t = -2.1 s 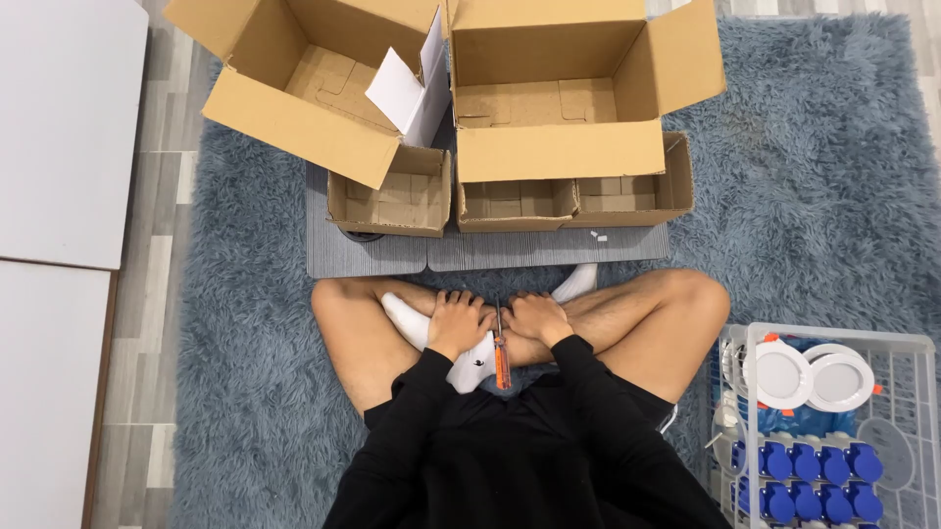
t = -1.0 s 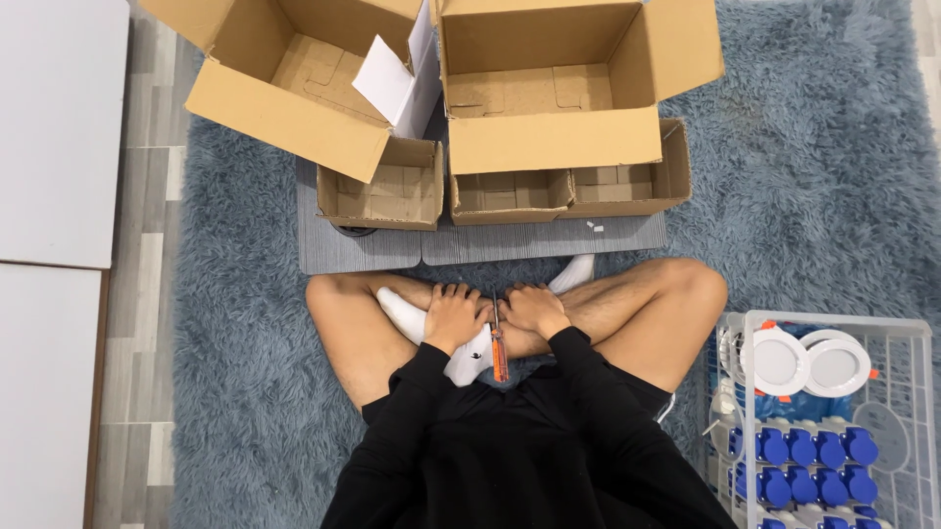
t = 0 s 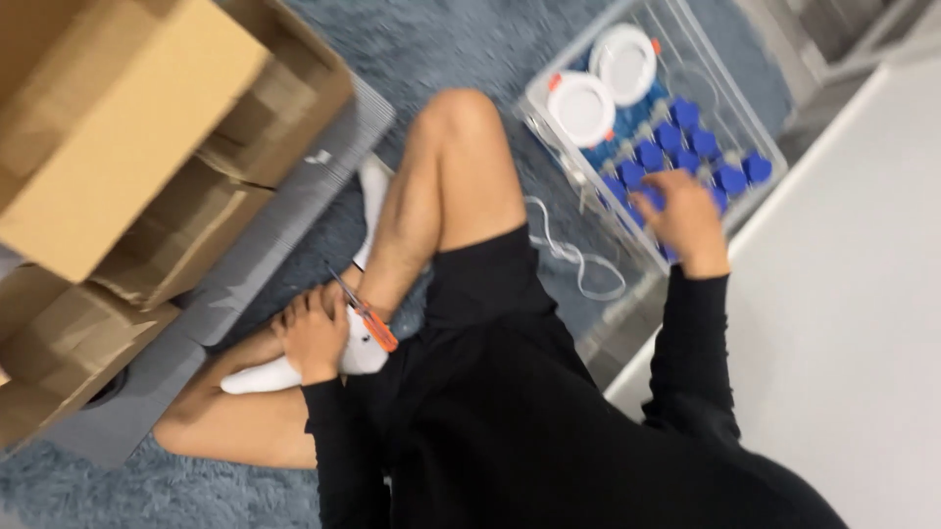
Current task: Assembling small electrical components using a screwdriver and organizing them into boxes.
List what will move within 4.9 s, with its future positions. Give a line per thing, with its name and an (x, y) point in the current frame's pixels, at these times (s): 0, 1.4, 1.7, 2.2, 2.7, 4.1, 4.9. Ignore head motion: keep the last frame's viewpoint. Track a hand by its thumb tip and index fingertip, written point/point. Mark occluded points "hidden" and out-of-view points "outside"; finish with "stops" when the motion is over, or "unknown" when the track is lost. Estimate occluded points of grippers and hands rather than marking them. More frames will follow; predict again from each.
white socket with blue lid: hidden (287, 312) (224, 337) (205, 312) stops
small round grey cap: hidden hidden (239, 327) (216, 303) (221, 301) (213, 305) (214, 300)
left hand: (340, 294)/(319, 291) (274, 343)/(246, 317) (228, 351)/(198, 337) (205, 319)/(181, 310) (204, 318)/(188, 306) (196, 324)/(169, 322) (210, 307)/(172, 311)
right hand: (635, 202)/(644, 186) (317, 304)/(284, 286) (261, 319)/(227, 305) (242, 319)/(187, 285) (243, 311)/(196, 283) stops

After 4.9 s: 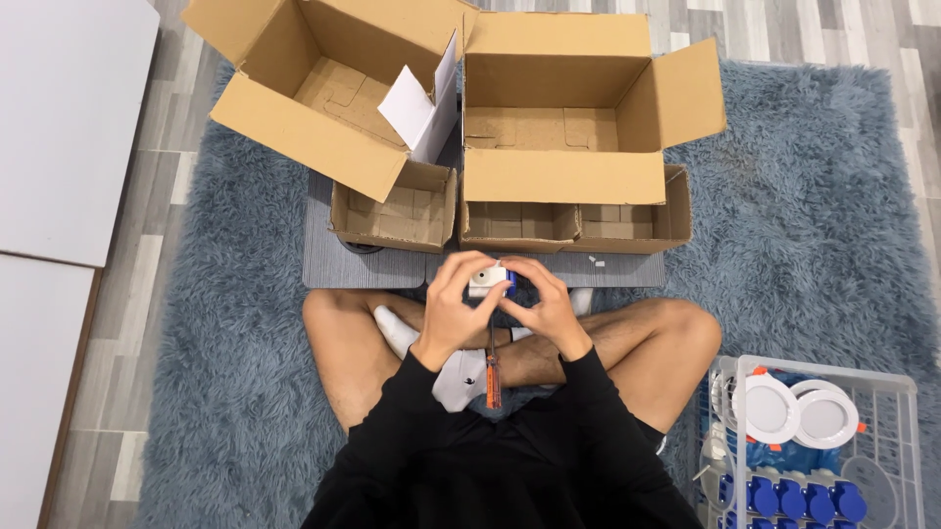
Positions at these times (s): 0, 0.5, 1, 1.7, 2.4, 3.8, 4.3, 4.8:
orange-handled screwdriver: (491, 363) (491, 363) (491, 363) (491, 363) (492, 369) (606, 340) (606, 324) (603, 319)
small round grey cap: (482, 275) (482, 275) (491, 253) (504, 221) stops
left hand: (506, 282)/(496, 265) (497, 280)/(486, 269) (509, 270)/(501, 267) (521, 268)/(517, 267) (512, 288)/(511, 270) (510, 293)/(512, 272) stops
right hand: (493, 298)/(503, 264) (493, 298)/(503, 265) (493, 297)/(505, 265) (491, 297)/(506, 269) (470, 392)/(478, 360) (639, 350)/(635, 338) (671, 335)/(665, 330) (664, 329)/(657, 323)

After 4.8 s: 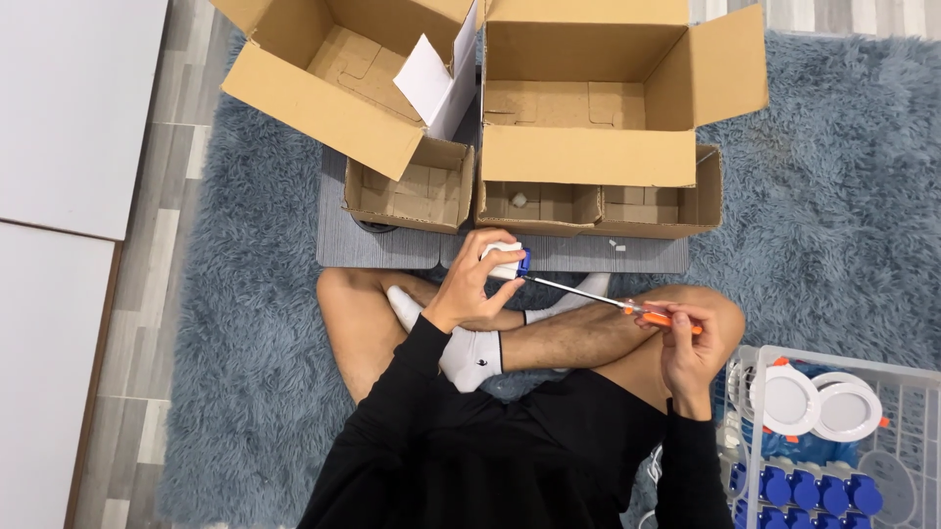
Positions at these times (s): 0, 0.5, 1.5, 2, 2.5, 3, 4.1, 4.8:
right hand: (681, 315)/(675, 308) (674, 303)/(662, 295) (643, 314)/(649, 298) (646, 307)/(656, 285) (657, 301)/(658, 282) stops

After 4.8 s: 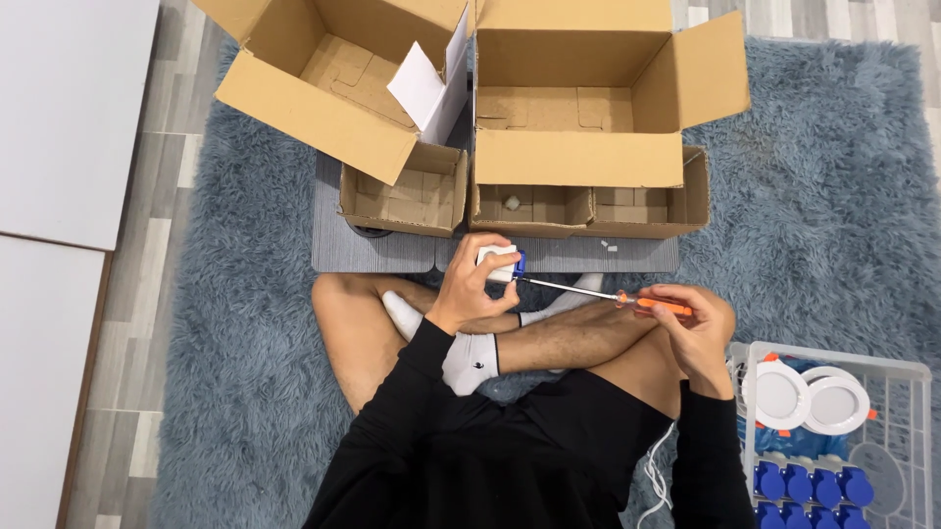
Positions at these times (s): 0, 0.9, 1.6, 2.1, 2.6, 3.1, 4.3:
orange-handled screwdriver: (613, 297) (617, 298) (615, 298) (615, 296) (620, 301) (627, 301) (634, 287)
small metal screw: hidden hidden (526, 267) (529, 270) (532, 270) hidden (442, 202)
right hand: (653, 303)/(655, 286) (655, 313)/(650, 299) (653, 316)/(653, 303) (650, 314)/(656, 295) (662, 319)/(658, 307) (675, 319)/(669, 307) (692, 304)/(696, 295)

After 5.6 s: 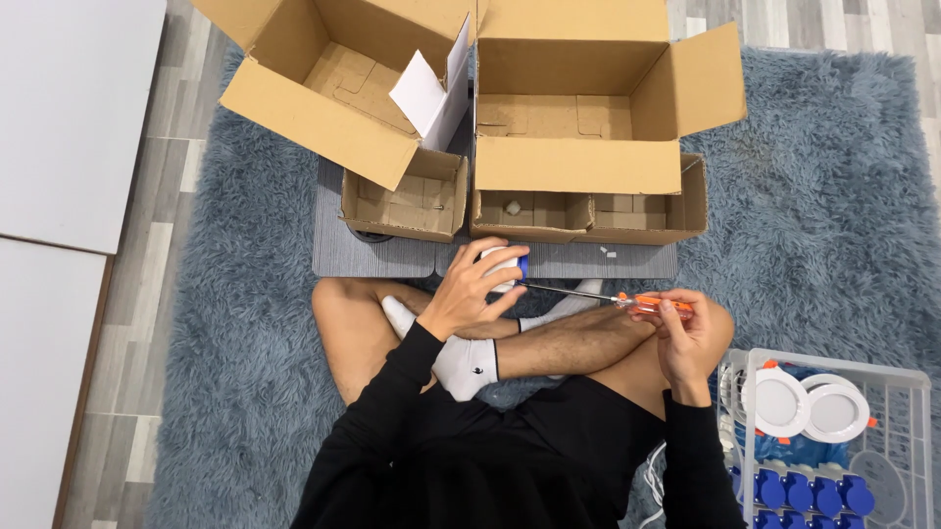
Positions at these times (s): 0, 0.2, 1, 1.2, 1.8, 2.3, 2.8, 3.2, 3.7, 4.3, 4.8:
right hand: (667, 302)/(667, 294) (666, 302)/(667, 294) (664, 297)/(657, 289) (658, 300)/(652, 294) (653, 299)/(641, 293) (650, 300)/(630, 300) (643, 304)/(633, 289) (642, 314)/(644, 298) stops

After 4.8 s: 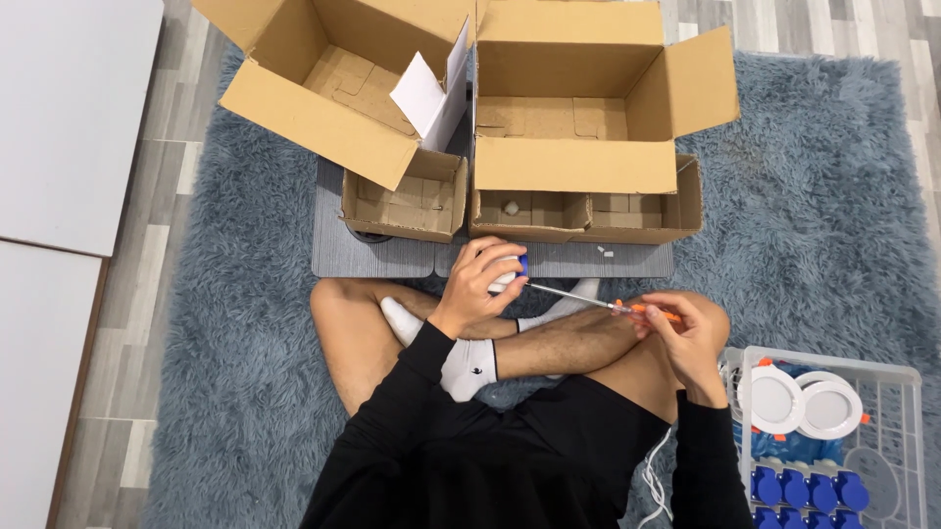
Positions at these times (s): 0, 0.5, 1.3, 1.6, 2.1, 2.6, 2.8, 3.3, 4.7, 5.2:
orange-handled screwdriver: (610, 306) (609, 308) (610, 303) (609, 308) (615, 308) (623, 310) (624, 311) (627, 294) (612, 302) (612, 303)
small metal screw: hidden hidden (521, 283) (523, 284) (527, 280) (488, 249) (470, 235) (421, 197) stops
left hand: (527, 276)/(524, 270) (527, 276)/(524, 269) (521, 285)/(523, 269) (519, 286)/(523, 271) (523, 281)/(525, 268) (493, 265)/(503, 259) (423, 212)/(426, 211) (526, 288)/(529, 243) (519, 285)/(523, 276) (520, 286)/(525, 278)
right hand: (647, 309)/(645, 296) (650, 308)/(641, 296) (643, 319)/(647, 297) (650, 311)/(635, 302) (652, 325)/(653, 312) (661, 325)/(659, 314) (662, 326)/(662, 315) (672, 319)/(667, 301) (670, 308)/(664, 297) (664, 304)/(651, 295)

